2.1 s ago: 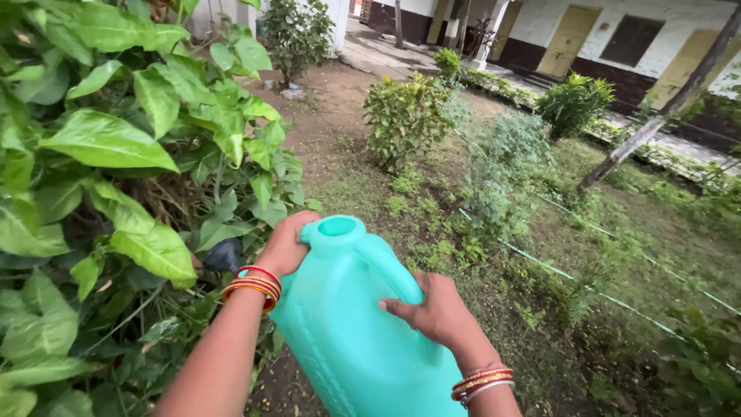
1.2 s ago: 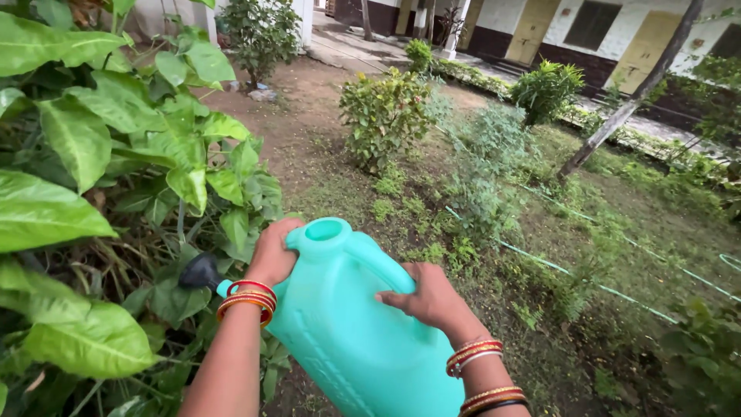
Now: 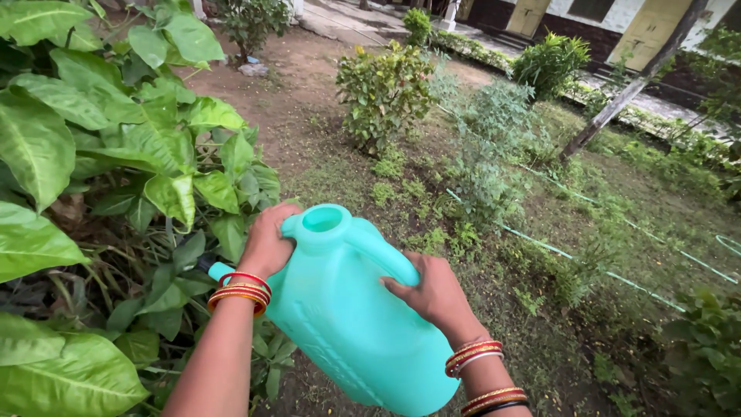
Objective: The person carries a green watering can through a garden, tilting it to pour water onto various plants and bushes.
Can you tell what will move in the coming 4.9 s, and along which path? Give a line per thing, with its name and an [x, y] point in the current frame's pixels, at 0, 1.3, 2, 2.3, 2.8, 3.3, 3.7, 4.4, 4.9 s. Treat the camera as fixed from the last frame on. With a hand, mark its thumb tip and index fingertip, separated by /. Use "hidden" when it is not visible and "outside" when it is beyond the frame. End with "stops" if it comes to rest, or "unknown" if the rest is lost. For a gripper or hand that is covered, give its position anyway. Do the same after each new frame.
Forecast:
green watering can: [345, 307] [338, 300] [355, 303] [366, 302] [371, 299] [369, 287] [365, 278] [359, 272] [357, 272]
left hand: [291, 236]/[302, 219] [290, 236]/[297, 218] [296, 241]/[304, 222] [306, 245]/[314, 226] [308, 244]/[314, 224] [312, 244]/[317, 223] [314, 234]/[320, 221] [306, 247]/[314, 226] [309, 248]/[318, 230]
right hand: [385, 284]/[401, 274] [389, 272]/[400, 258] [401, 271]/[411, 261] [413, 272]/[425, 266] [414, 267]/[427, 262] [411, 263]/[419, 248] [409, 261]/[421, 252] [408, 273]/[407, 254] [407, 275]/[412, 255]

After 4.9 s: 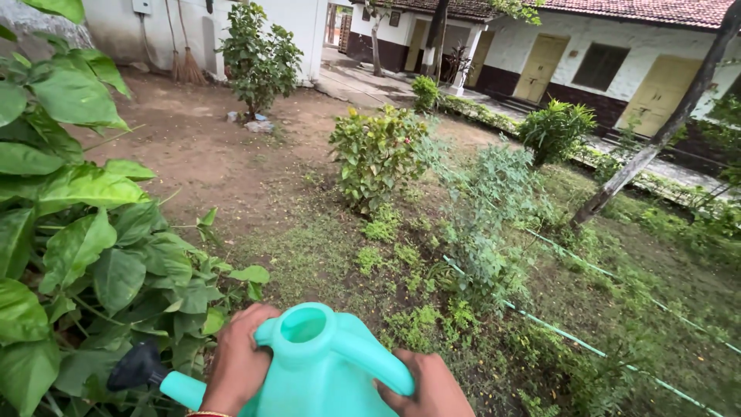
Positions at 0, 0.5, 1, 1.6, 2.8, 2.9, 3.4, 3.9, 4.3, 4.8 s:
green watering can: [318, 379] [329, 379] [337, 380] [343, 387] [324, 376] [325, 371] [333, 355] [317, 336] [301, 297] [291, 276]
left hand: [266, 341]/[279, 320] [278, 339]/[288, 319] [283, 339]/[295, 315] [288, 348]/[303, 324] [272, 333]/[283, 317] [270, 327]/[281, 309] [280, 319]/[285, 301] [265, 300]/[270, 280] [254, 263]/[258, 248] [246, 253]/[251, 237]
right hand: [377, 388]/[389, 359] [390, 387]/[396, 355] [397, 387]/[399, 358] [407, 393]/[407, 369] [389, 376]/[390, 355] [388, 367]/[390, 346] [393, 339]/[394, 325] [372, 320]/[373, 305] [352, 281]/[355, 268] [340, 269]/[338, 255]

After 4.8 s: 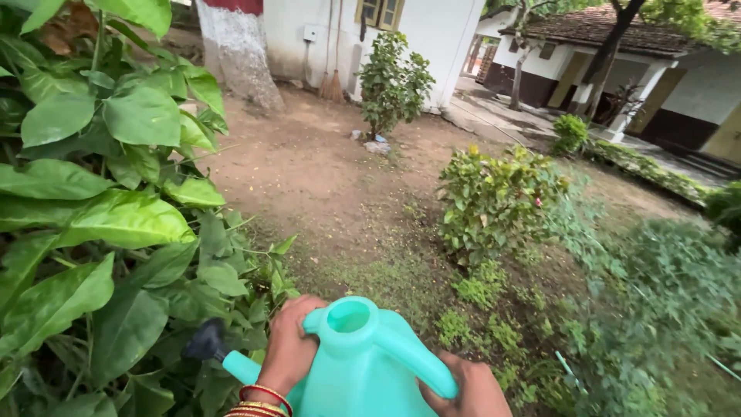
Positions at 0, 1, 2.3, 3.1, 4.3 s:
green watering can: [361, 374] [369, 338] [363, 318] [352, 310] [352, 301]
left hand: [318, 329]/[328, 312] [323, 303]/[330, 285] [324, 280]/[328, 268] [312, 277]/[314, 268] [309, 266]/[311, 255]
right hand: [424, 383]/[426, 359] [421, 332]/[423, 320] [410, 311]/[418, 302] [395, 299]/[402, 287] [395, 290]/[401, 275]

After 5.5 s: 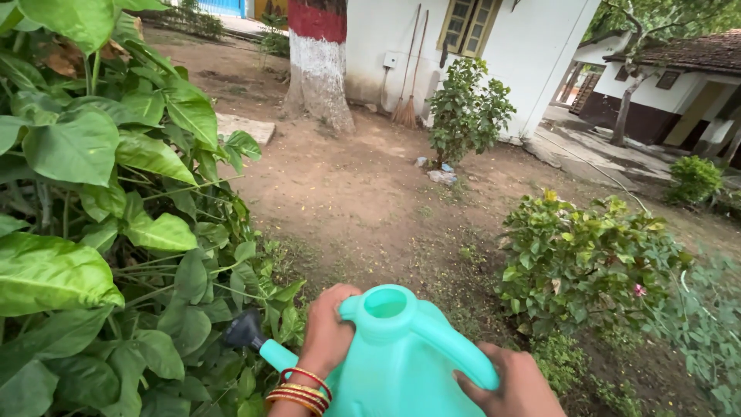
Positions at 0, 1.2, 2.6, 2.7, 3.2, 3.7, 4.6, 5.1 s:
green watering can: [396, 367] outside hidden hidden hidden hidden outside outside
left hand: [356, 313]/[360, 301] [476, 360]/[483, 351] outside outside outside outside outside outside
right hand: [456, 376]/[465, 353] outside unknown

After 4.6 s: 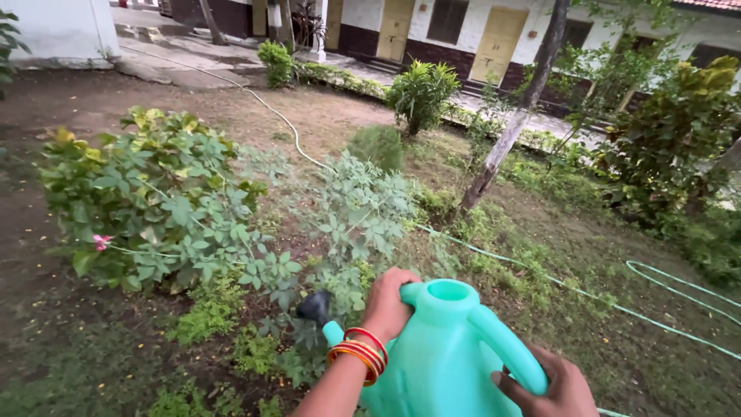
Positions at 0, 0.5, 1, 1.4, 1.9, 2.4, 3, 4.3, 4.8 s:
green watering can: [447, 363] [425, 337] [385, 328] [351, 302] [279, 288] [218, 288] [176, 258] [84, 238] [37, 226]
left hand: [416, 297]/[418, 289] [390, 250]/[399, 254] [371, 228]/[375, 236] [346, 207]/[352, 210] [300, 185]/[306, 196] [257, 175]/[261, 188] [200, 174]/[194, 156] [83, 199]/[84, 202] [17, 181]/[27, 173]
right hand: [493, 376]/[505, 346] [468, 342]/[480, 341] [404, 322]/[424, 323] [365, 285]/[379, 293] [293, 265]/[304, 264] [205, 241]/[219, 241] [195, 175]/[168, 173] [109, 167]/[102, 174] [30, 147]/[30, 151]

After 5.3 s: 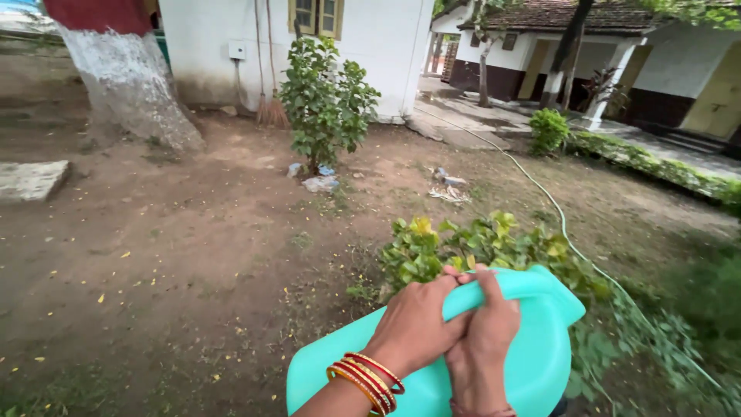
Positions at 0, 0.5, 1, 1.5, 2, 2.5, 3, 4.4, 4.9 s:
green watering can: [452, 357] [443, 335] [452, 322] [429, 306] [437, 302] [431, 298] [441, 291] [428, 267] [415, 258]
left hand: [474, 311]/[464, 295] [472, 302]/[456, 285] [473, 286]/[452, 277] [456, 267]/[443, 250] [452, 260]/[435, 249] [440, 255]/[423, 249] [437, 252]/[421, 242] [405, 220]/[396, 206] [390, 211]/[388, 199]
right hand: [483, 271]/[482, 271] [494, 252]/[485, 262] [521, 230]/[496, 237] [508, 225]/[465, 243] [547, 227]/[541, 235] [521, 215]/[540, 217] [552, 231]/[519, 246] [586, 217]/[607, 211] [555, 189]/[571, 176]

